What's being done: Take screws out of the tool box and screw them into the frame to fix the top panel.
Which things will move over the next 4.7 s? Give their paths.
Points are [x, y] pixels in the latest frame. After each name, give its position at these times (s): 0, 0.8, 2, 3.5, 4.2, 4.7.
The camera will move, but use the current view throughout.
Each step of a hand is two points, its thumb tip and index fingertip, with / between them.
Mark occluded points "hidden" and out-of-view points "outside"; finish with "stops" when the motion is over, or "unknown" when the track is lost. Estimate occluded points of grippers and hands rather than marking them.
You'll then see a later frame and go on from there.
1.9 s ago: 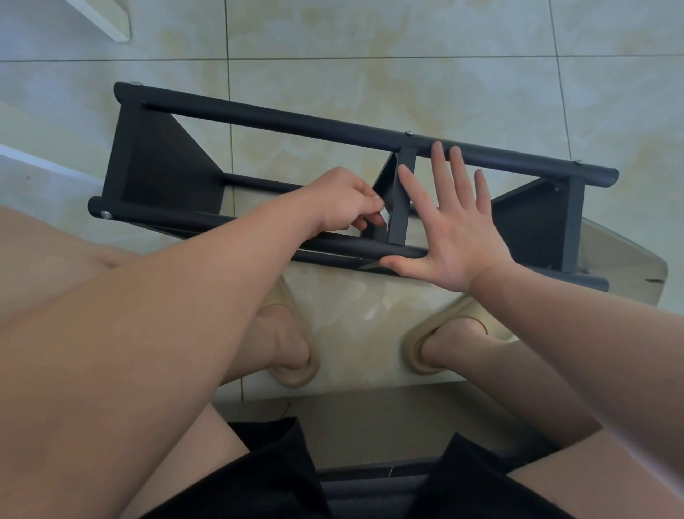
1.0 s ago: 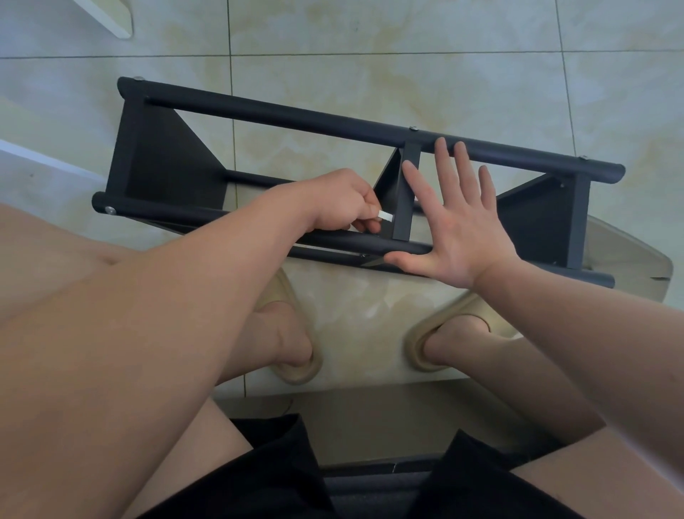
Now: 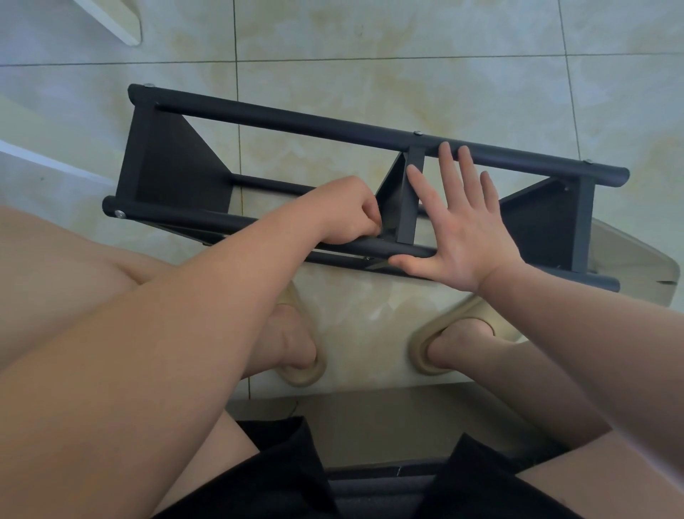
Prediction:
small silver wrench: [381, 221] [390, 193] [389, 212] [374, 231] [387, 200] [390, 205]
left hand: [376, 229]/[379, 235] [393, 186]/[386, 188] [386, 202]/[392, 213] [375, 225]/[371, 232] [386, 192]/[386, 194] [387, 197]/[392, 203]

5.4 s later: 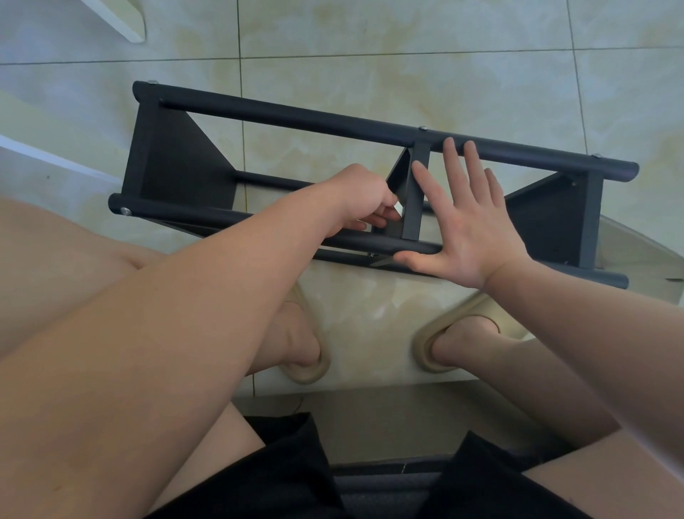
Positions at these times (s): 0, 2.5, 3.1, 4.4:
black metal three-tier shelf frame: [387, 196] [391, 191] [398, 106] [371, 126]
small silver wrench: [397, 205] [394, 103] [389, 61] [352, 168]
left hand: [393, 195]/[395, 202] [373, 102]/[378, 111] [363, 72]/[368, 67] [333, 164]/[333, 169]
right hand: [393, 250]/[420, 162] [457, 148]/[469, 147] [460, 114]/[483, 109] [376, 207]/[393, 138]

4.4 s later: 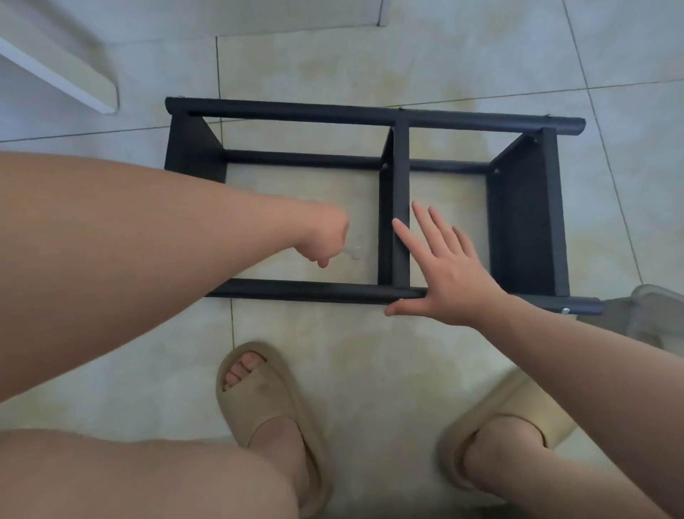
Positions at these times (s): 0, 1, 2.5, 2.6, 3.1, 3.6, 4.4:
small silver wrench: [349, 250] [389, 262] [388, 251] [388, 249] [388, 250] [385, 260] [384, 274]
left hand: [327, 248]/[327, 251] [386, 257]/[390, 260] [389, 248]/[389, 249] [389, 247]/[388, 248] [389, 248]/[387, 252] [379, 259]/[383, 261] [381, 276]/[381, 281]

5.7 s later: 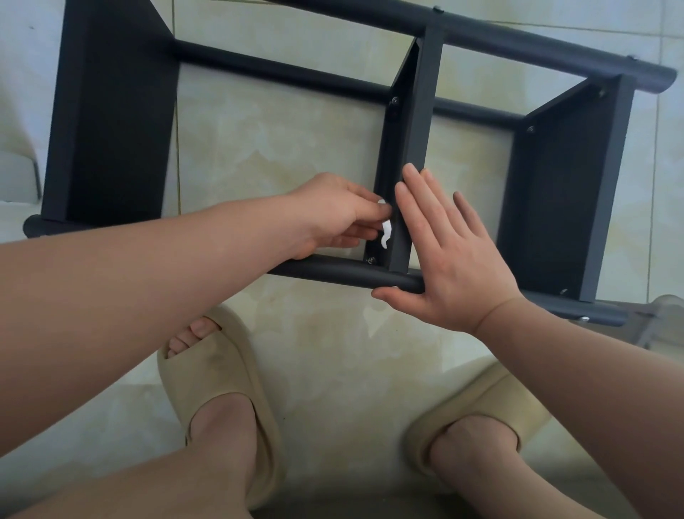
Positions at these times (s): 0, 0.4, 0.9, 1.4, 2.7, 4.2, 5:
small silver wrench: [385, 223] [386, 216] [386, 218] [387, 221] [373, 250] [386, 211] [385, 220]
left hand: [393, 208]/[385, 208] [392, 209]/[389, 208] [393, 212]/[390, 211] [392, 216]/[387, 223] [362, 253]/[362, 260] [391, 205]/[387, 207] [390, 215]/[386, 220]

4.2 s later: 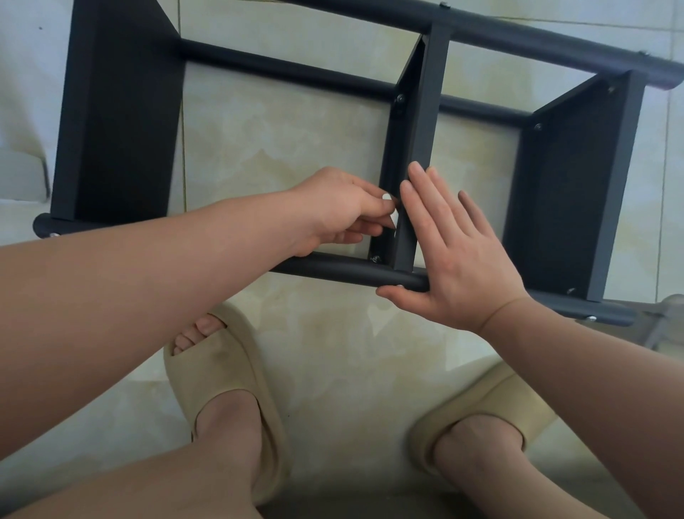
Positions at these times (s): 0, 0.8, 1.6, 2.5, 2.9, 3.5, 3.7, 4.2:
small silver wrench: [391, 209] [390, 219] [385, 232] [381, 250] [375, 236] [391, 221] [391, 207] [392, 218]
left hand: [396, 203]/[392, 205] [394, 213]/[390, 219] [379, 222]/[382, 230] [371, 254]/[371, 262] [369, 236]/[374, 237] [396, 208]/[389, 211] [399, 203]/[393, 205] [397, 216]/[394, 217]

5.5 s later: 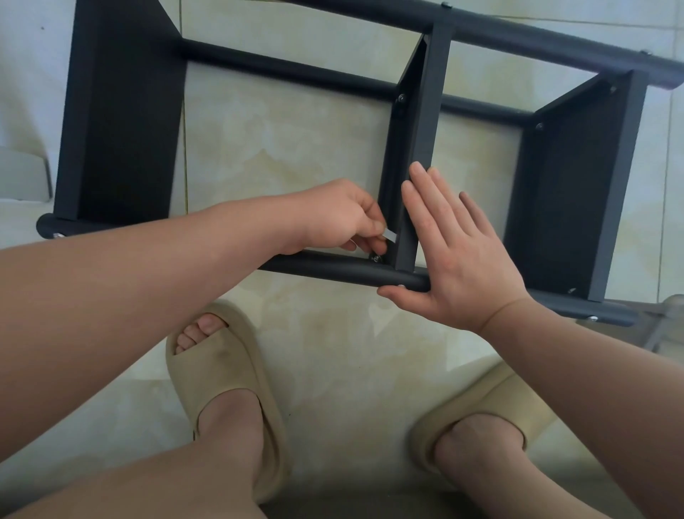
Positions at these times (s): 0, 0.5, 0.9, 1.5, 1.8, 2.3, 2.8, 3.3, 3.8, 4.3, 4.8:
black metal three-tier shelf frame: [376, 151] [376, 151] [376, 151] [376, 151] [376, 151] [385, 177] [424, 201] [396, 396] [376, 405] [386, 364] [386, 364]
small silver wrench: [387, 234] [385, 245] [386, 252] [358, 184] [405, 1] outside outside [408, 209] [381, 365] [390, 383] [417, 398]
left hand: [380, 226]/[384, 235] [379, 247]/[380, 254] [380, 255]/[376, 262] [330, 188]/[327, 203] outside/[360, 13] outside outside/[332, 40] [352, 371]/[359, 333] [342, 369]/[345, 355] [392, 376]/[383, 407] [410, 383]/[425, 403]
right hand: [378, 279]/[414, 183] [379, 279]/[413, 183] [379, 279]/[413, 184] [379, 300]/[406, 182] [445, 125]/[476, 35] [496, 57]/[496, 32] [587, 153]/[596, 110] [502, 453]/[525, 408] outside/[541, 362] [416, 505]/[502, 285] [418, 505]/[494, 282]

